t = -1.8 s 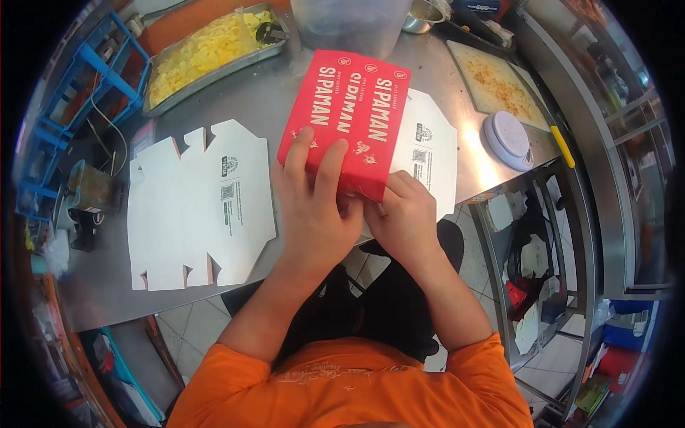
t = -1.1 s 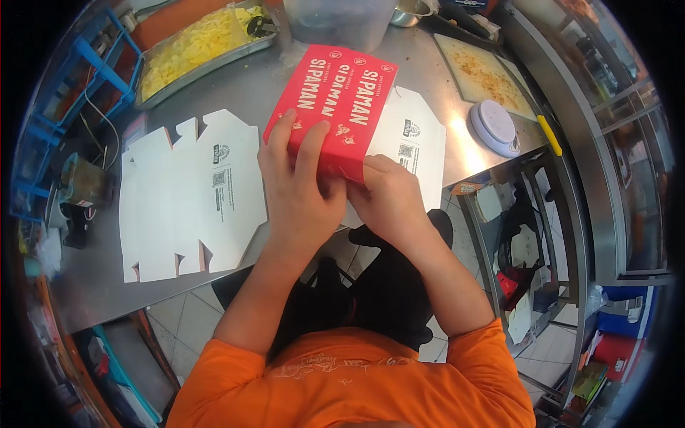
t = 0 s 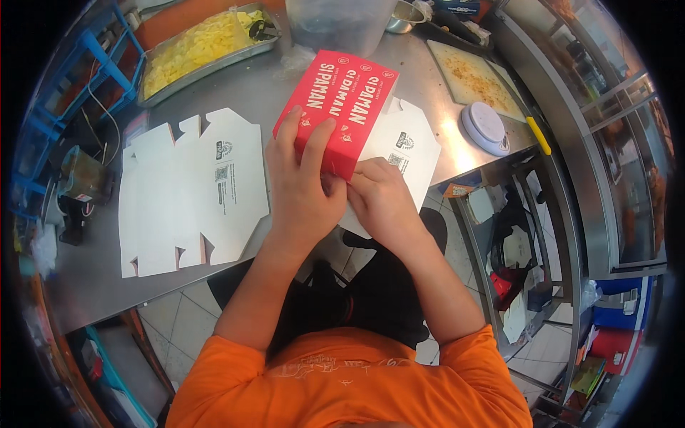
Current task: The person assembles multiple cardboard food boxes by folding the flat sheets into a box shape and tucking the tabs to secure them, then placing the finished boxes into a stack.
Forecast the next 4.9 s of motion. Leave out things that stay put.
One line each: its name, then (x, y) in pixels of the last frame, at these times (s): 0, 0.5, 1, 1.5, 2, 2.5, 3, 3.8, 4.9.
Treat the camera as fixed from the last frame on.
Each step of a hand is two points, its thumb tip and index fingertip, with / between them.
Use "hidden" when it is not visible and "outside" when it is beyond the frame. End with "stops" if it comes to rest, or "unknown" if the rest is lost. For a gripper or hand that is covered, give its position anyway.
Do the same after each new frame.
stack of nested red food boxes: (337, 116) (348, 114) (348, 110) (374, 135) (375, 163) (368, 129) (310, 102) (266, 105) (206, 110)
red and white foldable cardboard box: (193, 195) (193, 195) (193, 195) (193, 195) (193, 195) (193, 195) (193, 195) (172, 228) (130, 259)
stack of flat white box sheets: (193, 198) (193, 198) (193, 198) (193, 198) (193, 198) (193, 198) (193, 198) (173, 232) (132, 261)
left hand: (330, 169)/(332, 120) (336, 173)/(336, 122) (342, 178)/(343, 125) (345, 175)/(312, 121) (338, 177)/(336, 114) (311, 157)/(296, 109) (319, 201)/(276, 162) (150, 243)/(129, 225) (105, 279)/(87, 296)
right hand: (348, 190)/(344, 179) (398, 100)/(414, 75) (366, 72)/(359, 68) (383, 88)/(374, 84) (384, 128)/(383, 117) (375, 96)/(381, 81) (409, 136)/(416, 115) (344, 151)/(347, 123) (274, 84)/(268, 69)

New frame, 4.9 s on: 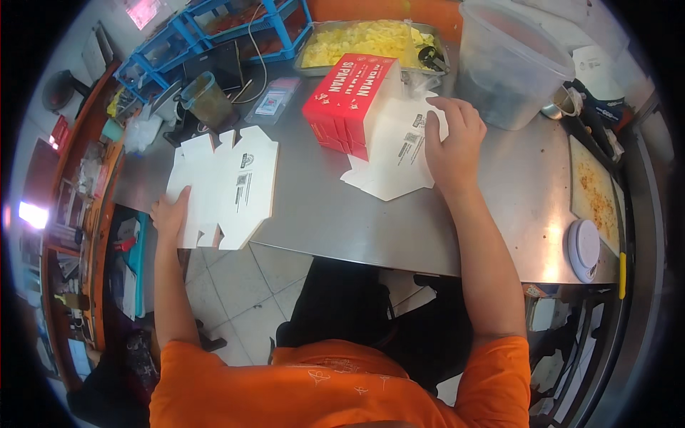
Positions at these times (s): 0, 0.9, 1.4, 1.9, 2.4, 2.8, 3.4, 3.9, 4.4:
stack of nested red food boxes: (359, 109) (315, 90) stops
red and white foldable cardboard box: (219, 188) (239, 20) (613, 68) outside outside outside (514, 28) (517, 46) outside
left hand: (187, 190)/(160, 191) (122, 101)/(106, 99) unknown
right hand: (428, 119)/(428, 103) (468, 52)/(450, 45) unknown

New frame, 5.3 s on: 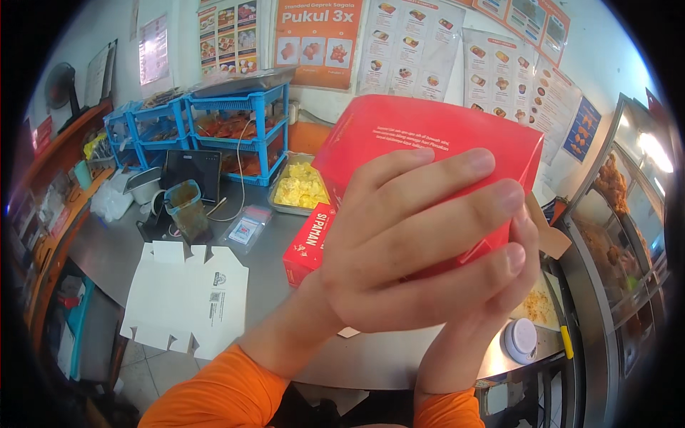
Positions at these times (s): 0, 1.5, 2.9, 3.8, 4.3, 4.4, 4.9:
red and white foldable cardboard box: (433, 160) (362, 142) (412, 146) (479, 120) (473, 120) (472, 120) (467, 121)
left hand: (485, 266)/(509, 252) (263, 114)/(269, 95) (308, 110)/(331, 95) (449, 213)/(467, 190) (443, 192)/(457, 155) (442, 195)/(455, 163) (442, 206)/(457, 182)
right hand: (528, 202)/(503, 210) (406, 244)/(406, 204) (452, 198)/(441, 180) (516, 181)/(491, 166) (501, 184)/(486, 174) (497, 183)/(482, 173) (482, 178)/(470, 171)

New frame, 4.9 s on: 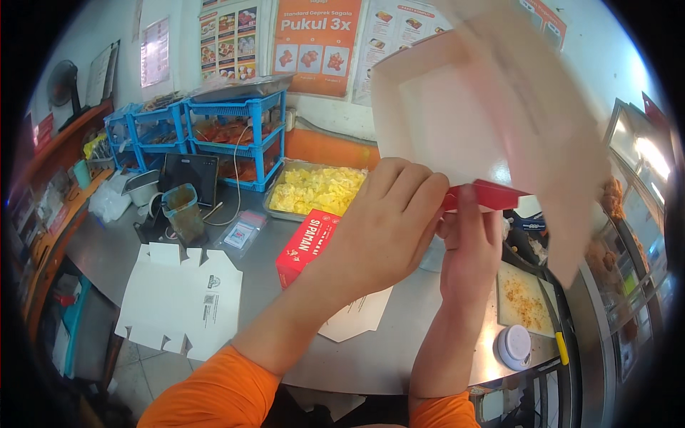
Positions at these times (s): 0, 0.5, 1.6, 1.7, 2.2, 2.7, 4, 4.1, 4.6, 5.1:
stack of nested red food boxes: (307, 246) (307, 246) (307, 246) (307, 246) (307, 246) (307, 246) (307, 246) (307, 246) (307, 246) (318, 260)
red and white foldable cardboard box: (455, 128) (432, 139) (459, 181) (453, 180) (453, 210) (432, 213) (422, 147) (475, 156) (370, 320) (354, 297)
left hand: (430, 212)/(444, 188) (416, 198)/(414, 171) (422, 221)/(416, 211) (426, 222)/(418, 212) (416, 214)/(410, 207) (410, 226)/(406, 216) (368, 178)/(349, 121) (321, 171)/(282, 110) (365, 217)/(363, 203) (329, 278)/(329, 252)
right hand: (470, 185)/(459, 178) (461, 192)/(462, 158) (534, 203)/(527, 182) (542, 204)/(529, 186) (544, 219)/(528, 192) (444, 219)/(465, 193) (450, 211)/(503, 166) (462, 228)/(536, 196) (381, 365)/(408, 345) (336, 336)/(339, 321)

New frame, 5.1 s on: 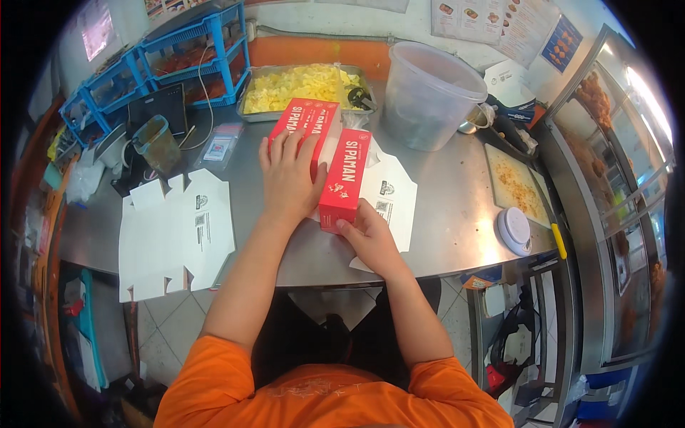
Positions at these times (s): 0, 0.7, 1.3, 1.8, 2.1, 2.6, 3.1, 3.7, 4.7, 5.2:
red and white foldable cardboard box: (348, 180) (341, 148) (328, 149) stops
left hand: (319, 164)/(314, 137) (317, 177)/(314, 142) (305, 183)/(306, 145) (303, 180)/(302, 146) (299, 177)/(301, 146) (299, 177)/(303, 150) (296, 181)/(306, 149) (297, 174)/(302, 154) (293, 148)/(294, 133) (295, 150)/(297, 136)
right hand: (336, 225)/(336, 208) (337, 186)/(336, 172) (323, 191)/(320, 182) (319, 192)/(318, 184) (317, 192)/(319, 187) (315, 193)/(320, 190) (315, 193)/(322, 193) (317, 192)/(323, 190) (319, 193)/(320, 180) (325, 199)/(329, 192)

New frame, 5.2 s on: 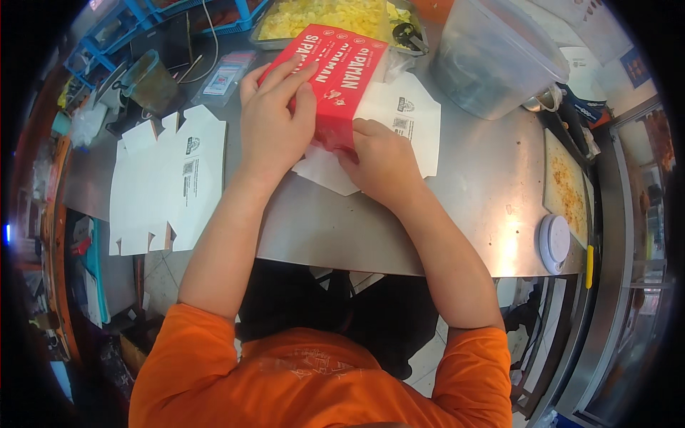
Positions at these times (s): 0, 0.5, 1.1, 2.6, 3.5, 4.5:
stack of nested red food boxes: (323, 83) (331, 82) (335, 87) (342, 93) (333, 91) (321, 89)
red and white foldable cardboard box: (350, 88) (359, 84) (351, 94) (357, 101) (350, 94) (341, 94)
stack of flat white box sheets: (167, 181) (167, 181) (167, 181) (167, 181) (167, 181) (157, 162)
left hand: (307, 88)/(313, 70) (316, 85)/(318, 66) (304, 93)/(310, 72) (307, 105)/(319, 83) (315, 145)/(333, 93) (132, 156)/(114, 155)
right hand: (342, 152)/(349, 145) (346, 151)/(349, 146) (355, 146)/(349, 134) (344, 175)/(342, 164) (490, 105)/(487, 99) (479, 103)/(475, 97)

